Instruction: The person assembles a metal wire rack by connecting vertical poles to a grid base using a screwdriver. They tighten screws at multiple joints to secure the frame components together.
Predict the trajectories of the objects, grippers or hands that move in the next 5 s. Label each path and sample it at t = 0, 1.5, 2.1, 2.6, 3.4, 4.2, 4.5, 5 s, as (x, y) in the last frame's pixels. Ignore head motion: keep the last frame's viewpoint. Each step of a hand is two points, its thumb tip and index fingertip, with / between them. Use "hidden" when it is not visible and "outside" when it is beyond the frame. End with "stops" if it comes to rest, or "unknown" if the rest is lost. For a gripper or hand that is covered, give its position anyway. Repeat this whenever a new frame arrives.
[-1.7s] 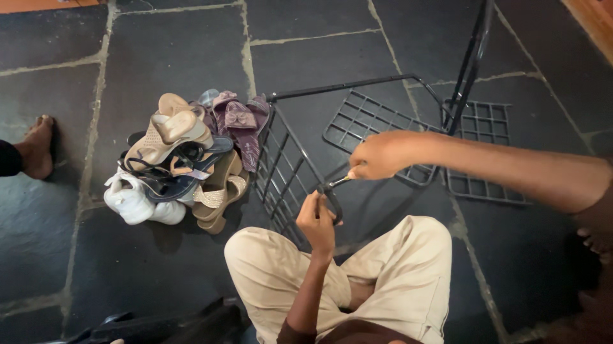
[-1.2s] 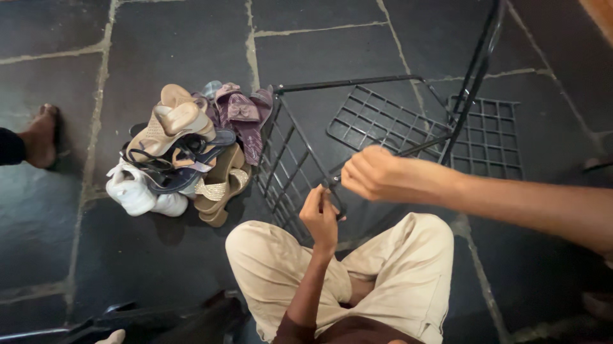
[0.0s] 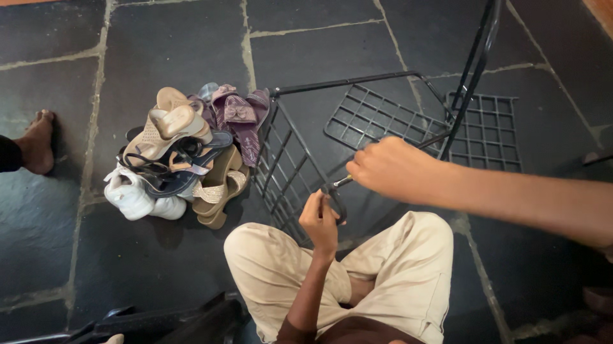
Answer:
yellow-handled screwdriver: (350, 178) (347, 181) (350, 179) (378, 154) (361, 183) (350, 192) (350, 193) (352, 198)
left hand: (325, 195)/(325, 190) (329, 195)/(329, 189) (330, 195)/(331, 188) (331, 195)/(332, 189) (330, 200)/(325, 191) (320, 200)/(315, 193) stops
right hand: (369, 179)/(371, 171) (368, 178)/(371, 175) (369, 177)/(370, 173) (363, 172)/(357, 164) (346, 182)/(346, 179) (336, 191)/(337, 188) stops

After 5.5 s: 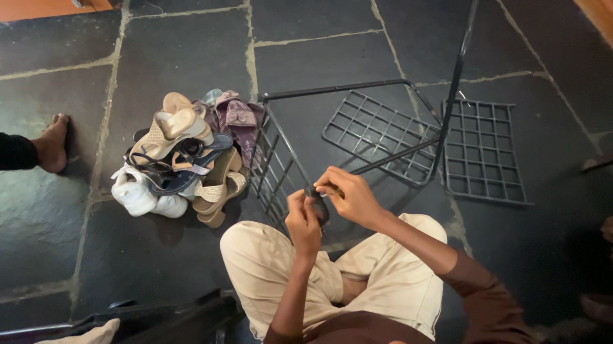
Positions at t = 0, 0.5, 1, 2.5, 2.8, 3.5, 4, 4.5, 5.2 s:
yellow-handled screwdriver: (336, 192) (335, 193) (334, 193) (334, 185) (334, 185) (339, 188) (350, 185) (355, 186) (357, 184)
black metal rack frame with attached grid shelf: (289, 149) (288, 149) (288, 148) (287, 141) (286, 142) (292, 146) (301, 144) (308, 144) (312, 149)
small silver bolt: (322, 195) (321, 195) (321, 196) (313, 182) (312, 182) hidden hidden hidden hidden
left hand: (308, 197)/(307, 193) (307, 197)/(309, 190) (307, 197)/(306, 190) (306, 193)/(301, 187) (305, 192)/(306, 186) (315, 198)/(306, 190) (322, 191)/(321, 186) (324, 190)/(324, 185) (330, 188)/(330, 187)
right hand: (321, 187)/(322, 185) (319, 188)/(320, 185) (321, 188)/(320, 185) (322, 182)/(317, 180) (322, 182)/(317, 181) (325, 184)/(323, 181) (337, 179)/(335, 177) (341, 179)/(341, 177) (344, 176)/(345, 175)

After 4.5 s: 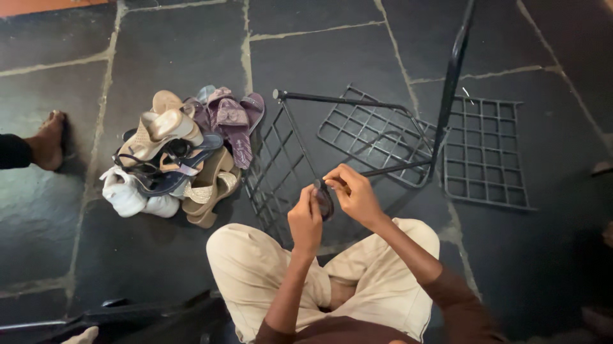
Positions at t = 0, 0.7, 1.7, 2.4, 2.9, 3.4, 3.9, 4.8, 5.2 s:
yellow-handled screwdriver: (345, 188) (347, 186) (351, 184) (360, 179) (410, 198) (434, 206) (429, 199) (425, 201) (363, 188)
black metal rack frame with attached grid shelf: (301, 143) (305, 148) (310, 144) (311, 142) (328, 131) (328, 131) (328, 131) (328, 131) (331, 137)
small silver bolt: hidden hidden hidden (343, 177) (396, 181) (421, 202) (420, 199) (411, 210) (411, 210)
left hand: (314, 192)/(314, 186) (321, 189)/(321, 188) (326, 188)/(324, 180) (327, 191)/(332, 196) (342, 202)/(346, 203) (387, 196)/(389, 192) (411, 201)/(413, 199) (296, 151)/(301, 155) (304, 104)/(306, 110)
right hand: (330, 181)/(330, 179) (334, 177)/(335, 176) (338, 175)/(338, 174) (350, 168)/(348, 169) (406, 181)/(404, 182) (427, 202)/(428, 199) (423, 202)/(422, 198) (424, 200)/(431, 198) (358, 184)/(363, 180)

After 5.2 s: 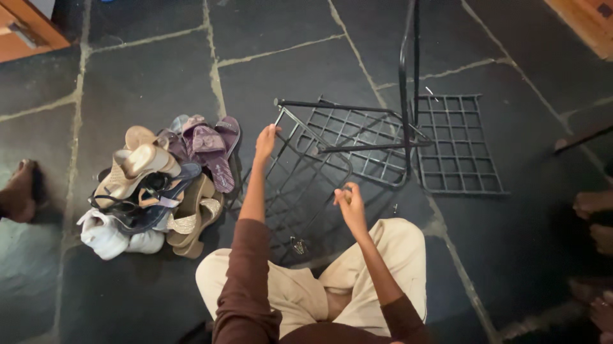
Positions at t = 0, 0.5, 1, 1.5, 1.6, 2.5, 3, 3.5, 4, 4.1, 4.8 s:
yellow-handled screwdriver: (344, 193) (339, 164) hidden hidden hidden (258, 186) stops
black metal rack frame with attached grid shelf: (305, 148) (280, 135) (295, 156) (315, 159) (314, 163) (316, 187) stops
left hand: (275, 120)/(278, 125) (221, 110)/(228, 113) (245, 186)/(254, 179) (258, 201)/(270, 189) (256, 199)/(267, 186) (266, 207)/(264, 196) (264, 202)/(261, 195) (263, 202)/(260, 193) (267, 203)/(261, 204) (269, 202)/(261, 205) (264, 202)/(260, 199)
right hand: (338, 190)/(343, 185) (333, 160)/(339, 164) (362, 131)/(369, 123) (378, 144)/(383, 141) (378, 146)/(385, 142) (238, 197)/(256, 181) (243, 189)/(257, 177) stops

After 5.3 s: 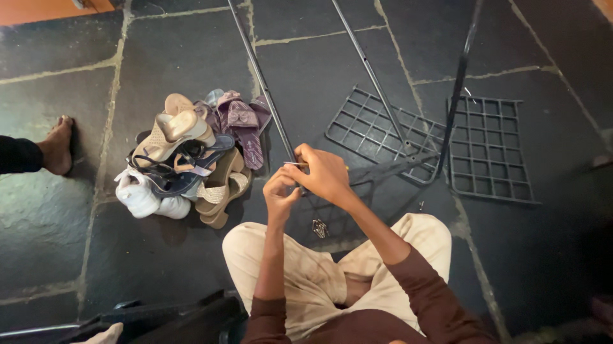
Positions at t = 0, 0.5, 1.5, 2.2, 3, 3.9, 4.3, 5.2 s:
yellow-handled screwdriver: (302, 164) (315, 144) (333, 142) (316, 148) (324, 146) (325, 173) (325, 174) (330, 175)
black metal rack frame with attached grid shelf: (364, 169) (365, 170) (349, 128) (350, 125) (361, 124) (360, 122) (361, 116) (364, 122)
left hand: (302, 189)/(295, 186) (306, 185)/(302, 181) (310, 178)/(307, 181) (312, 178)/(309, 183) (320, 179)/(316, 183) (327, 183)/(322, 189) stops
right hand: (286, 167)/(299, 158) (303, 153)/(315, 135) (323, 164)/(319, 163) (313, 168)/(308, 168) (322, 165)/(322, 162) (333, 174)/(349, 169) (335, 172)/(342, 162) (340, 176)/(345, 173)

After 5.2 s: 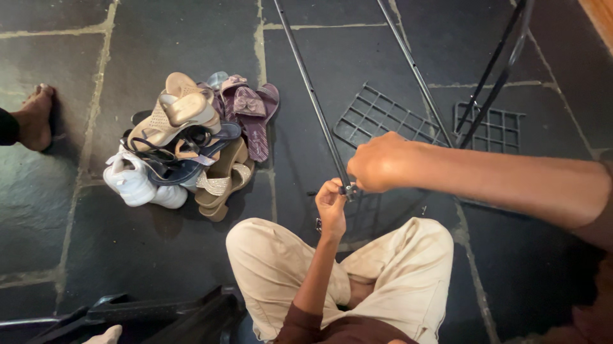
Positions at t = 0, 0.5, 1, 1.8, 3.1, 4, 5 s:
yellow-handled screwdriver: (357, 183) (354, 183) (360, 182) hidden hidden (403, 158) (358, 198)
black metal rack frame with attached grid shelf: (388, 129) (380, 136) (388, 130) (362, 130) (360, 127) (388, 135) (391, 134)
left hand: (347, 190)/(340, 196) (350, 188)/(340, 192) (356, 189)/(346, 193) (353, 185)/(345, 192) (357, 188)/(350, 196) (358, 190)/(350, 194) (348, 188)/(346, 181)
right hand: (369, 186)/(373, 183) (377, 185)/(379, 182) (374, 184)/(382, 178) (378, 177)/(383, 176) (379, 192)/(382, 190) (374, 189)/(368, 182) (360, 202)/(349, 184)

